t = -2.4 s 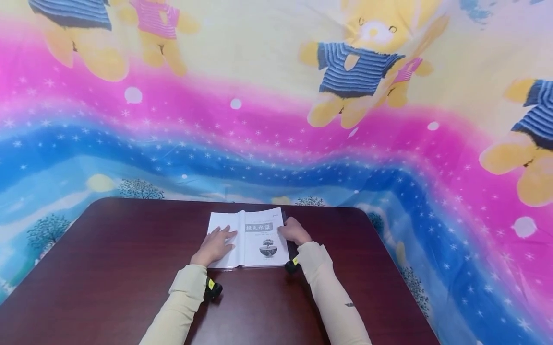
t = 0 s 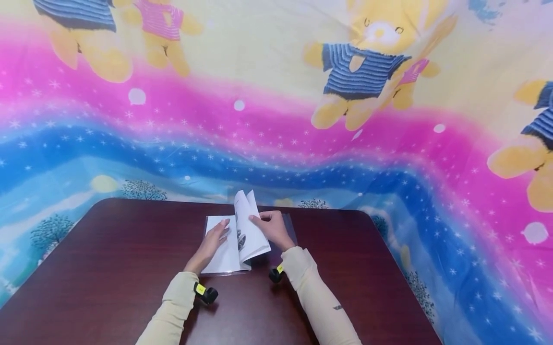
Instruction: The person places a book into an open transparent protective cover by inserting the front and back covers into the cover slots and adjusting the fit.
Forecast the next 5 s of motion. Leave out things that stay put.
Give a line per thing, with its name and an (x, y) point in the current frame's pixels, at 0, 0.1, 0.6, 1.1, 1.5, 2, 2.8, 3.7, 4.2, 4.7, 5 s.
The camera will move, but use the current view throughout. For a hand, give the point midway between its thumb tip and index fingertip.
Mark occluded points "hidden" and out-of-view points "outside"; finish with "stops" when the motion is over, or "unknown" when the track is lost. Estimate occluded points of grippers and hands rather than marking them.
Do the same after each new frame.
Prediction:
left hand: (229, 220) (229, 220) (225, 217) (218, 218) (217, 221) (210, 232) (212, 238) (248, 224) unknown
right hand: (252, 218) (252, 218) (252, 217) (252, 217) (258, 222) (257, 223) (257, 227) (259, 221) (262, 225) (276, 234) (278, 241)

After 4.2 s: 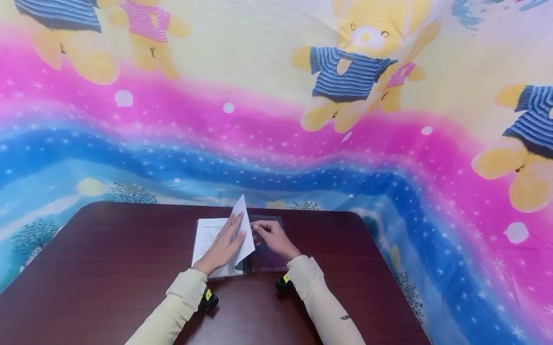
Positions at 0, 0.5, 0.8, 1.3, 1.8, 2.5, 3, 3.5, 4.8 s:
right hand: (253, 227) (267, 236) (269, 244) (273, 251) (274, 252) unknown

